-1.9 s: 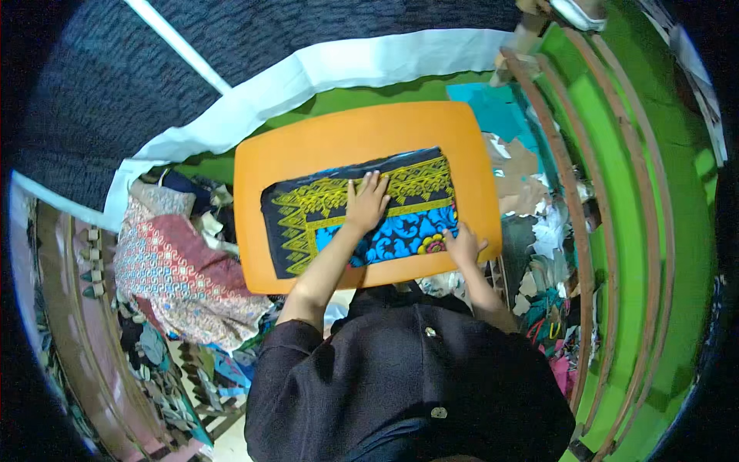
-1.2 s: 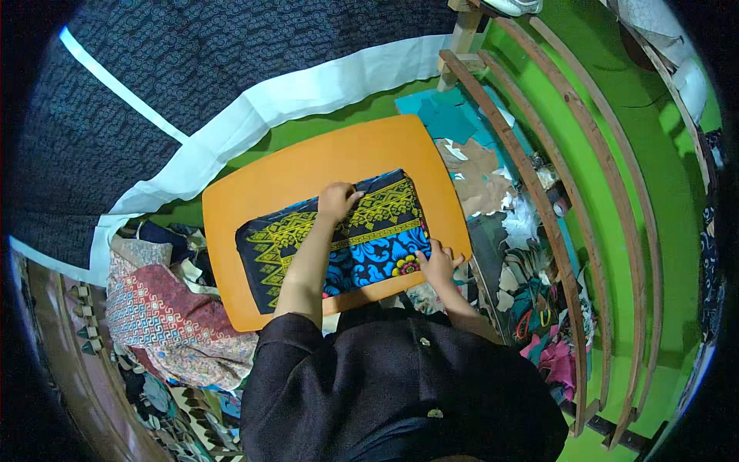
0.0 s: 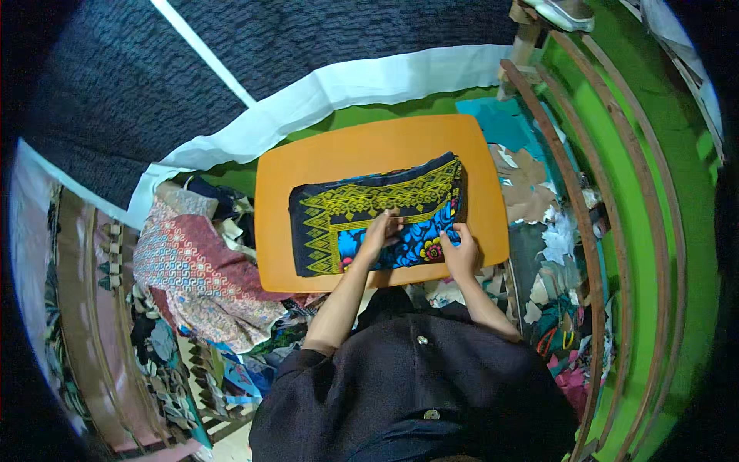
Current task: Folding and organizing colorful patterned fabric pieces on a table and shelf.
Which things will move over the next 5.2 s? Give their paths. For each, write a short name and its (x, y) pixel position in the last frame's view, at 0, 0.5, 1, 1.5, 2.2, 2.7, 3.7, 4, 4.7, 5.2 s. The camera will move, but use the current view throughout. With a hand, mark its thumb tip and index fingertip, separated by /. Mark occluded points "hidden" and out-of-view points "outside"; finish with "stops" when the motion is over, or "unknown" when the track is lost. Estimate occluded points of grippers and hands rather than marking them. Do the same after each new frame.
blue, black and yellow floral fabric: (375, 216) (354, 224) (348, 230) (349, 226) (368, 223) (367, 218) (356, 238) stops
left hand: (387, 212)/(397, 213) (377, 244)/(371, 236) (372, 249)/(356, 241) (375, 246)/(370, 226) (401, 244)/(381, 228) (344, 227)/(372, 225) (368, 262)/(354, 242) (364, 255)/(353, 236) (353, 213)/(331, 198) (354, 247)/(343, 228)
right hand: (444, 233)/(452, 230) (385, 273)/(383, 262) (362, 224)/(353, 206) (380, 204)/(377, 186) (412, 226)/(419, 221) (372, 244)/(368, 230) (348, 212)/(339, 195) (369, 186)/(371, 173) (372, 217)/(370, 196) (377, 257)/(373, 232)

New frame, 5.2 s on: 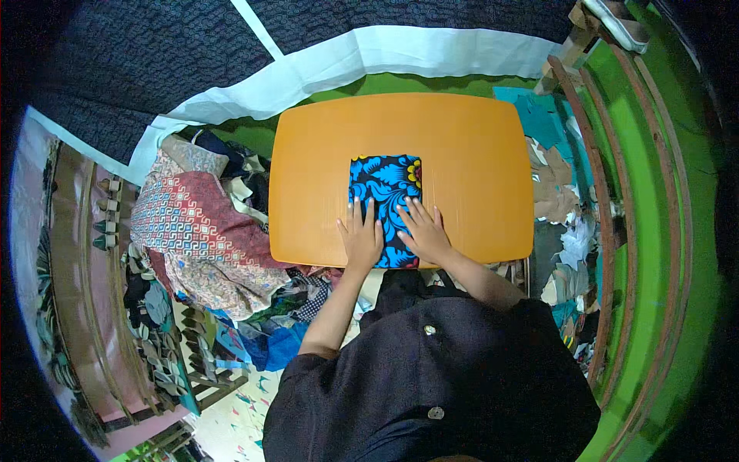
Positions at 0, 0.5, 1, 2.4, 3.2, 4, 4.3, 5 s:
blue, black and yellow floral fabric: (386, 210) (380, 209) (400, 215) (455, 341) hidden hidden hidden hidden
left hand: (377, 222)/(368, 200) (354, 216)/(338, 212) (387, 226)/(383, 224) (405, 283)/(462, 229) unknown
right hand: (400, 235)/(400, 209) (402, 232)/(419, 209) (415, 236)/(421, 220) (381, 338)/(367, 426) unknown

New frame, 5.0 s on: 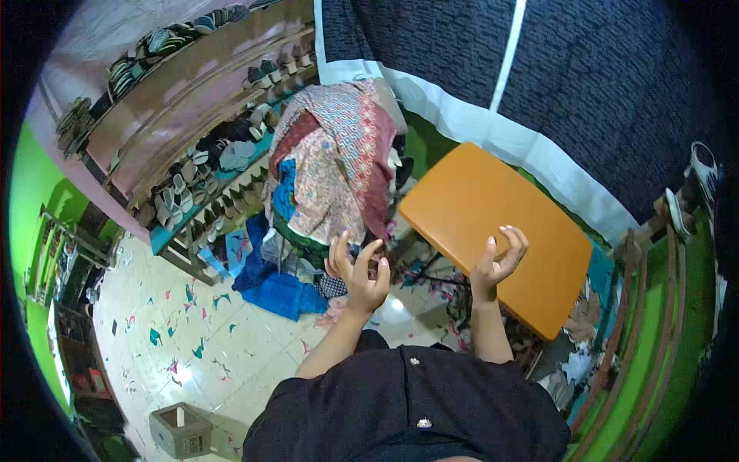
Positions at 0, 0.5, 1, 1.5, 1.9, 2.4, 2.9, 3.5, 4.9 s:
maroon geometric patterned fabric: (346, 136) (346, 136) (334, 126) (331, 140) (320, 132) (309, 168) (356, 250) (452, 312) (445, 366)
left hand: (381, 263)/(376, 246) (346, 188)/(334, 165) (351, 148)/(343, 129) (351, 147)/(343, 131) (340, 135)/(332, 116) (312, 177)/(313, 170) (313, 242)/(319, 232) (332, 260)/(342, 254) (446, 345)/(453, 322)
right hand: (495, 241)/(504, 231) (388, 178)/(389, 168) (374, 137)/(377, 132) (388, 128)/(390, 126) (357, 129)/(354, 127) (345, 181)/(341, 178) (433, 200)/(427, 195) (597, 351)/(598, 344) (528, 363)/(523, 359)

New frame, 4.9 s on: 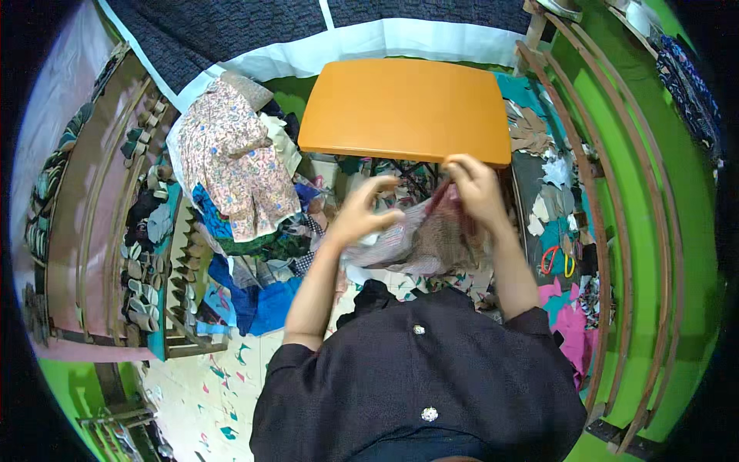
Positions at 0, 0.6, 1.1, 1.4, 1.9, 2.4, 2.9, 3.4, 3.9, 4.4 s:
maroon geometric patterned fabric: (425, 237) (417, 210) (422, 205) (433, 205) (407, 241) (413, 232) (404, 224) (392, 234) (387, 236) (410, 259)
left hand: (381, 206)/(375, 186) (409, 192)/(408, 183) (379, 184)/(383, 166) (326, 191)/(329, 178) (393, 188)/(405, 188) (367, 200)/(370, 181) (338, 187)/(350, 182) (364, 172)/(379, 182) (360, 178)/(371, 186) (387, 212)/(387, 203)
right hand: (463, 165)/(458, 167) (441, 188)/(430, 163) (478, 158)/(475, 146) (569, 143)/(562, 134) (428, 211)/(432, 172) (442, 194)/(430, 197) (451, 183)/(459, 161) (421, 198)/(418, 198) (417, 200)/(415, 200) (402, 211)/(407, 211)

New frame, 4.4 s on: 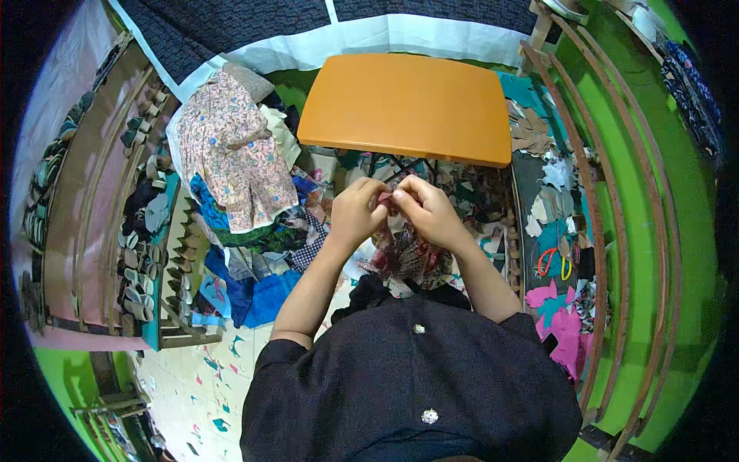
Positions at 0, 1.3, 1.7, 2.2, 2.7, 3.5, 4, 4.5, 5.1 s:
maroon geometric patterned fabric: (404, 248) (415, 239) (395, 255) (387, 235) (397, 226) (432, 235) (401, 241) (334, 204) (400, 238)
left hand: (382, 201)/(382, 191) (399, 214)/(401, 198) (399, 204)/(391, 198) (302, 194)/(303, 185) (261, 203)/(266, 190) (260, 214)/(261, 206) (412, 206)/(410, 194) (175, 137)/(178, 128) (376, 214)/(381, 185)
right hand: (397, 198)/(402, 199) (421, 183)/(413, 201) (399, 218)/(402, 193) (439, 192)/(429, 196) (509, 170)/(500, 173) (594, 183)/(588, 179) (425, 198)/(422, 178) (458, 257)/(462, 245) (406, 206)/(411, 198)

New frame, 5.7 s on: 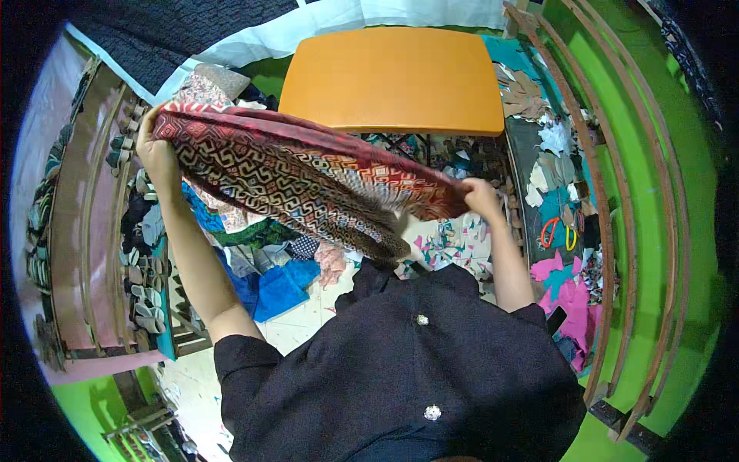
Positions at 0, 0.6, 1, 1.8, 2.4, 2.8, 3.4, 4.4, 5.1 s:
maroon geometric patterned fabric: (312, 176) (397, 210) (303, 147) (336, 181) (326, 198) (327, 207) (350, 205) (365, 159) (349, 55)
left hand: (166, 141)/(169, 109) (373, 163)/(391, 144) (188, 86)/(195, 71) (271, 146)/(259, 138) (257, 159)/(238, 146) (204, 186)/(197, 182) (204, 181)/(198, 175) (228, 98)/(236, 92) (354, 42)/(355, 36)
right hand: (467, 193)/(459, 184) (399, 178)/(398, 149) (428, 200)/(426, 198) (442, 209)/(439, 202) (419, 229)/(409, 215) (458, 225)/(454, 215) (513, 225)/(512, 218) (531, 60)/(519, 51) (363, 25)/(363, 27)

